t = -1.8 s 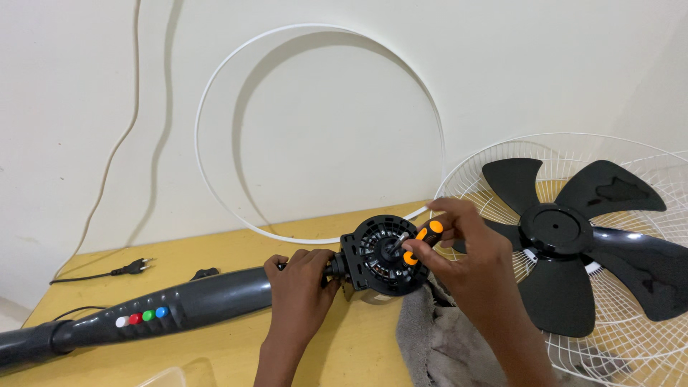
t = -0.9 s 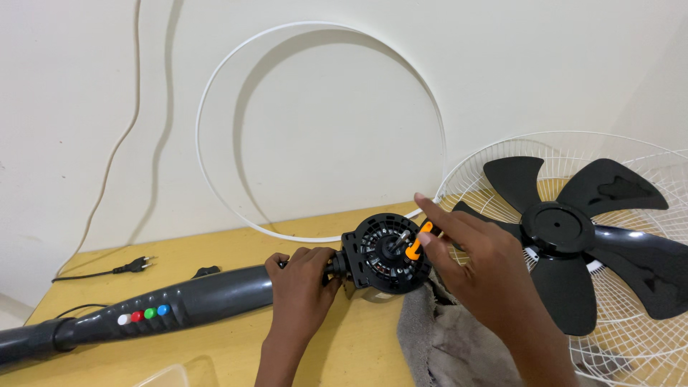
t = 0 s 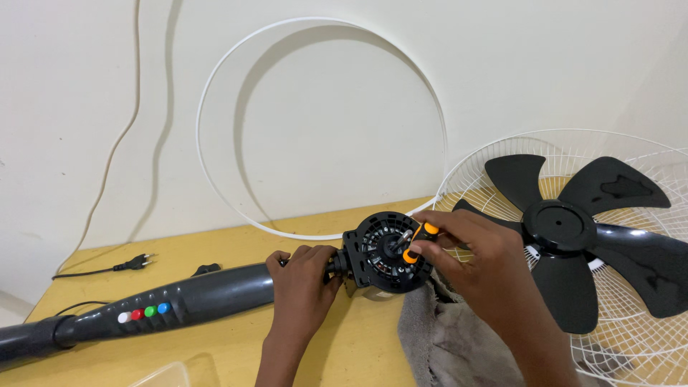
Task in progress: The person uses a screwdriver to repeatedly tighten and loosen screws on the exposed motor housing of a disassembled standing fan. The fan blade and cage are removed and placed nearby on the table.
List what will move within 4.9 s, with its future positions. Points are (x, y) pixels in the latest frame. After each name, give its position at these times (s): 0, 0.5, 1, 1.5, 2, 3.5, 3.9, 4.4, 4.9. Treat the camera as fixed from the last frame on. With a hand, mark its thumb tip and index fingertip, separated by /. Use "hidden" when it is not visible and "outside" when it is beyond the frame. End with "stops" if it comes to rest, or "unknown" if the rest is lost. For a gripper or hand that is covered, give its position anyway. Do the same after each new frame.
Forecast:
orange and black screwdriver: (420, 242) (412, 238) (425, 239) (419, 240) (426, 242) (423, 256) (423, 250) stops
right hand: (417, 251)/(423, 219) (421, 235)/(416, 205) (411, 241)/(430, 225) (422, 241)/(427, 216) (418, 239)/(441, 234) (414, 264)/(412, 231) (417, 256)/(417, 219) (421, 261)/(419, 230) (411, 250)/(427, 229)

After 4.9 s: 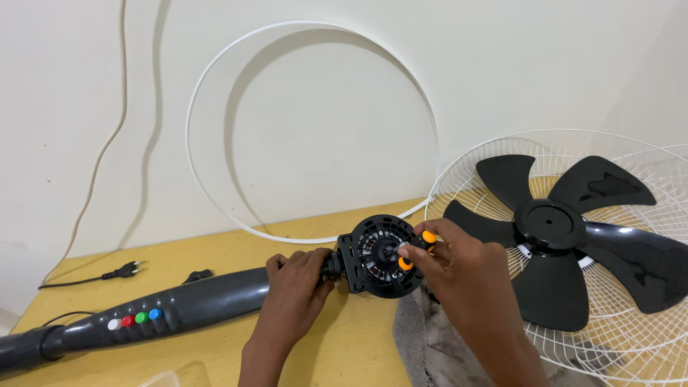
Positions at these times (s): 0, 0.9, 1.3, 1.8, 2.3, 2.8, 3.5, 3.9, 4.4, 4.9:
orange and black screwdriver: (417, 249) (500, 216) (268, 325) (227, 373) (164, 349) (434, 218) (397, 227) (402, 227) hidden hidden
small screw: hidden hidden outside (248, 349) (320, 295) (382, 249) (369, 261) hidden hidden hidden
left hand: (333, 283)/(328, 259) (334, 289)/(333, 258) (336, 282)/(334, 254) (337, 279)/(333, 251) (332, 284)/(330, 261) (329, 284)/(329, 262) (331, 284)/(331, 260) (331, 287)/(330, 261) (331, 284)/(329, 257) (365, 302)/(330, 237)
right hand: (403, 252)/(420, 231) (509, 212)/(516, 191) (245, 363)/(218, 358) outside outside (387, 251)/(388, 238) (373, 261)/(373, 248) (371, 262)/(378, 253) (422, 221)/(422, 217) (405, 233)/(422, 279)

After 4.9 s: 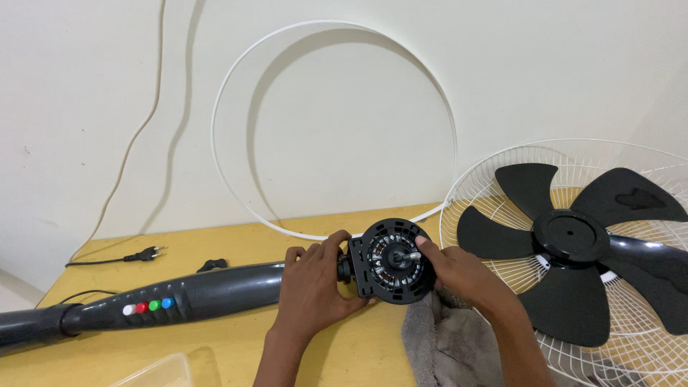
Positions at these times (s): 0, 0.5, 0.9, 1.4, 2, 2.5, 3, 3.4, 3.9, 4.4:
left hand: (377, 304)/(345, 236) (361, 308)/(350, 240) (323, 305)/(318, 275) (328, 294)/(319, 273) (331, 292)/(321, 274) (365, 310)/(333, 246) (359, 307)/(338, 246) stops
right hand: (421, 237)/(436, 284) (408, 247)/(437, 295) (405, 255)/(434, 293) (408, 254)/(436, 299) (409, 250)/(429, 297) (416, 250)/(435, 278) (392, 251)/(400, 224) (380, 256)/(386, 235) (385, 254)/(392, 232) (390, 246)/(406, 227)

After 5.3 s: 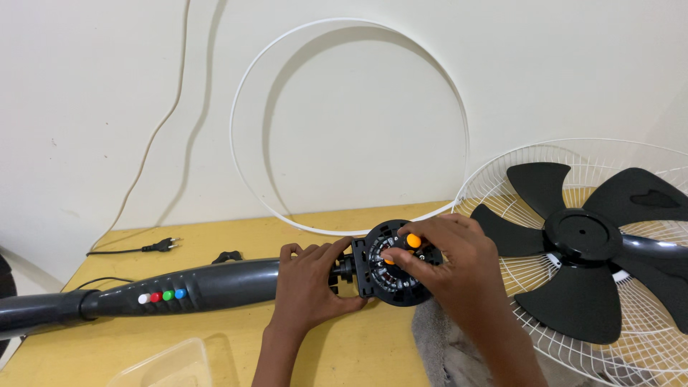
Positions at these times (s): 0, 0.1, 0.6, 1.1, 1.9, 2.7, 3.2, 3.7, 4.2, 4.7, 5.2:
orange and black screwdriver: (402, 248) (403, 244) (401, 248) (389, 242) (391, 245) (394, 244) (386, 240) (385, 237) (395, 238) (385, 239) (388, 236)
right hand: (384, 258)/(399, 233) (388, 253)/(400, 220) (390, 259)/(414, 240) (397, 243)/(390, 200) (385, 249)/(382, 221) (370, 252)/(389, 223) (383, 244)/(386, 217) (390, 243)/(383, 197) (377, 241)/(401, 226) (381, 248)/(379, 213) (390, 241)/(381, 197)

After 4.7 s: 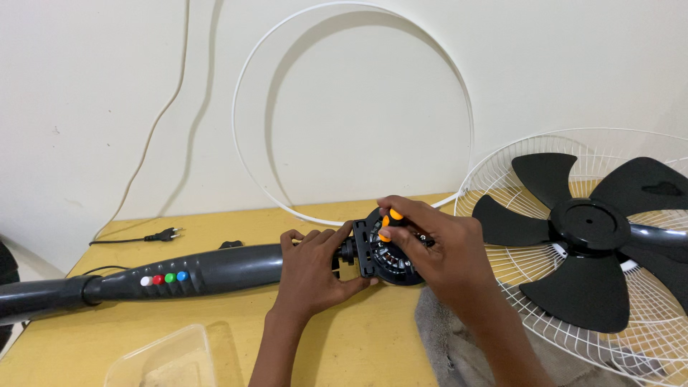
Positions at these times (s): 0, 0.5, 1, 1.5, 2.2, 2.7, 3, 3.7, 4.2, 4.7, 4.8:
right hand: (385, 234)/(384, 199) (395, 226)/(386, 182) (388, 230)/(404, 207) (390, 232)/(388, 199) (389, 228)/(373, 199) (385, 224)/(394, 183) (390, 228)/(379, 191) (401, 221)/(385, 183) (371, 234)/(393, 224) (386, 227)/(379, 186) (395, 223)/(382, 185)

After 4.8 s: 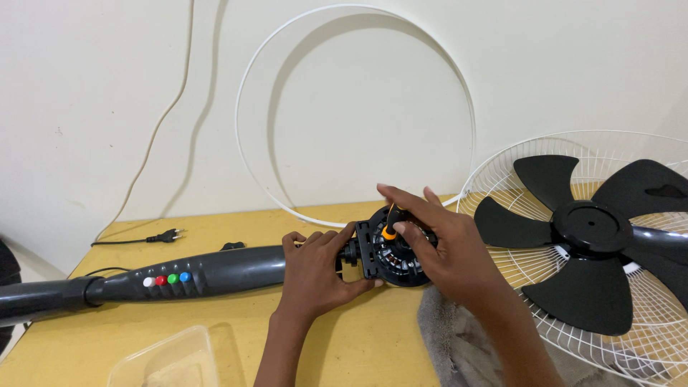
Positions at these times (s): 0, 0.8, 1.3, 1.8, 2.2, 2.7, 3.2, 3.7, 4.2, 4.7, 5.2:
orange and black screwdriver: (392, 221) (394, 222) (392, 220) (400, 223) (398, 221) (404, 224) (410, 224) (392, 219) (397, 219) (402, 220) (392, 221)
right hand: (397, 225)/(384, 187) (394, 231)/(380, 192) (379, 224)/(387, 178) (388, 229)/(398, 203) (400, 223)/(388, 186) (395, 231)/(404, 207) (391, 222)/(397, 190) (383, 232)/(382, 206) (384, 225)/(388, 190) (389, 226)/(399, 199) (393, 228)/(383, 194)

